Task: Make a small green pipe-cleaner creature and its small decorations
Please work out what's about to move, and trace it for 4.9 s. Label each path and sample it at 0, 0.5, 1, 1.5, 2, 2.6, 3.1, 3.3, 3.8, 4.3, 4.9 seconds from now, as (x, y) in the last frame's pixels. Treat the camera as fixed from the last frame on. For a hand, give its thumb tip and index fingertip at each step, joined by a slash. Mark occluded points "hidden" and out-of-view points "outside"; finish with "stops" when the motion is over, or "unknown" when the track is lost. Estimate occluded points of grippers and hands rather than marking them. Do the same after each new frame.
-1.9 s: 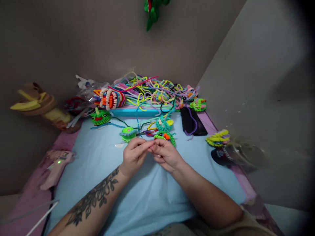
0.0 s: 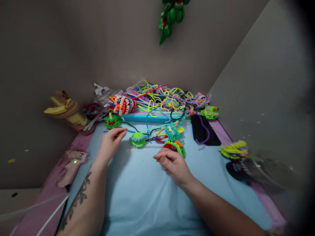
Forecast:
small pink pipe-cleaner coil: (124, 132) (125, 139) stops
light pink pipe cleaner: hidden hidden hidden hidden hidden (142, 82) (171, 64) (163, 68) (148, 96) (144, 182) (152, 176)
left hand: (127, 132)/(128, 131) (117, 136)/(121, 135) (122, 131)/(124, 127) (118, 133)/(120, 127) (109, 133)/(113, 127) (105, 132)/(102, 128) (109, 134)/(105, 130) (110, 133)/(106, 130) (116, 132)/(116, 127) (152, 154)/(153, 146) (164, 149)/(166, 152)
right hand: (159, 157)/(154, 158) (157, 159)/(153, 161) (169, 134)/(163, 137) (164, 85)/(162, 84) (155, 87)/(152, 86) (152, 76)/(152, 78) (192, 48)/(194, 47) (186, 50)/(189, 50) (150, 78)/(153, 78) (154, 146)/(153, 146) (170, 149)/(164, 150)

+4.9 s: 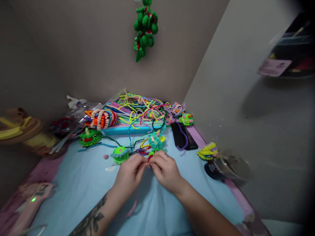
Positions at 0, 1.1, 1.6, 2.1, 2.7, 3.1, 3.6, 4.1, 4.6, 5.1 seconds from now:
light pink pipe cleaner: (136, 199) (130, 209) (132, 207) (131, 205) (132, 203) (132, 204) (131, 202) (130, 201) (129, 200) (128, 200)
black phone: (179, 135) (176, 133) (170, 139) (171, 142) stops
purple pipe cleaner: (186, 138) hidden (177, 137) (179, 143) stops
left hand: (147, 164)/(149, 167) (143, 164)/(143, 169) (144, 166)/(144, 170) (144, 167)/(144, 170) (144, 167)/(145, 171) (144, 168)/(146, 172) (142, 164)/(143, 167) (144, 167)/(145, 170) (144, 167)/(144, 171) (139, 160)/(139, 164)
right hand: (153, 163)/(147, 166) (173, 141)/(183, 129) (171, 143)/(179, 131) (186, 130)/(187, 124) (185, 130)/(185, 123) (185, 131)/(185, 124) (190, 135)/(189, 124) (189, 146)/(188, 135) (190, 142)/(189, 131) (140, 161)/(137, 162)

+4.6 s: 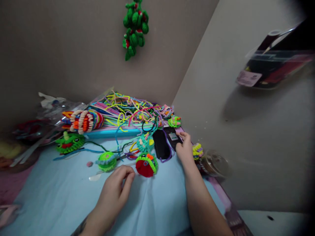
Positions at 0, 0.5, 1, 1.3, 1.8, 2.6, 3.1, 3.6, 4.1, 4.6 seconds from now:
light pink pipe cleaner: (116, 215) (115, 214) (119, 213) (119, 214) (118, 215) (117, 216) (117, 218) (117, 219) (116, 226) (117, 230)
left hand: (133, 174)/(134, 178) (128, 166)/(128, 171) (131, 168)/(130, 174) (130, 168)/(129, 174) (131, 169)/(129, 175) (132, 169)/(130, 177) (131, 170)/(130, 177) (132, 171)/(131, 178) (133, 174)/(132, 180) (134, 176)/(134, 182)
right hand: (179, 144)/(178, 133) (129, 167)/(126, 169) (178, 147)/(176, 137) (176, 147)/(174, 138) (172, 143)/(170, 137) (173, 140)/(170, 132) (178, 144)/(179, 135) (173, 140)/(175, 129) (159, 160)/(168, 147) (156, 154)/(167, 145)

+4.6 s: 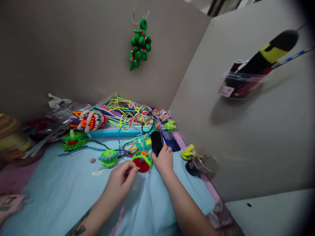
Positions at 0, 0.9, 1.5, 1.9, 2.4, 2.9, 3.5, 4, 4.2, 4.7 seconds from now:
light pink pipe cleaner: (122, 211) (122, 212) (122, 215) (121, 216) (122, 215) (123, 212) (123, 213) (123, 212) (119, 207) (118, 206)
black phone: (157, 143) (158, 145) (156, 141) (157, 140) (167, 137) (167, 142) (167, 143) (166, 141) stops
purple pipe cleaner: (167, 142) (167, 142) (160, 136) (160, 142) stops
left hand: (137, 167)/(136, 174) (137, 169)/(136, 175) (137, 169)/(137, 176) (138, 170)/(137, 177) (138, 171)/(138, 177) (138, 170)/(138, 176) (137, 171)/(138, 177) (137, 170)/(137, 175) (131, 163)/(131, 169) (130, 162)/(131, 163)
right hand: (154, 153)/(164, 145) (165, 140)/(167, 136) (152, 151)/(162, 138) (156, 150)/(162, 138) (166, 144)/(173, 135) (161, 134)/(175, 127) (161, 134)/(174, 131) (161, 133)/(173, 127) (163, 128)/(172, 124) (133, 162)/(131, 161)

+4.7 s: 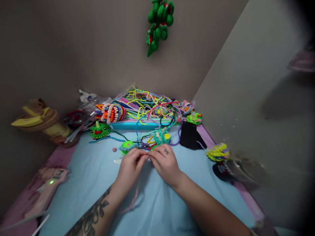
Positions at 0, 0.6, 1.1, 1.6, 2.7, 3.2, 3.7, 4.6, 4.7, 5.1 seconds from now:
light pink pipe cleaner: (135, 196) (143, 186) (146, 187) (135, 193) (126, 164) (125, 168) (125, 160) (125, 150) (120, 158) (127, 168)
left hand: (146, 155)/(147, 157) (152, 157)/(152, 161) (150, 157)/(151, 158) (154, 159)/(152, 160) (151, 156)/(150, 157) (151, 160)/(153, 165) (152, 160)/(153, 165) (148, 155)/(148, 159) (145, 152)/(145, 154) (154, 157)/(149, 158)
right hand: (150, 156)/(147, 154) (153, 156)/(155, 160) (156, 157)/(151, 157) (155, 156)/(155, 162) (155, 162)/(147, 156) (154, 159)/(150, 157) (155, 160)/(150, 158) (155, 159)/(145, 155) (155, 159)/(147, 150) (154, 157)/(153, 160)

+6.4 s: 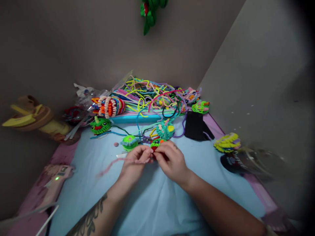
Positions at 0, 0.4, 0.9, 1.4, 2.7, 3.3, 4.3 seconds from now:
light pink pipe cleaner: (125, 160) (131, 179) (134, 183) (132, 168) (137, 181) (137, 178) (152, 177)
left hand: (153, 150)/(152, 153) (152, 152)/(153, 154) (158, 155)/(156, 153) (155, 152)/(154, 163) (151, 154)/(153, 152) (158, 154)/(155, 160) (158, 159)/(151, 158)
right hand: (158, 153)/(153, 154) (154, 152)/(154, 155) (158, 151)/(157, 155) (156, 154)/(151, 153) (155, 154)/(154, 155) (159, 153)/(156, 155) (155, 157)/(157, 162)

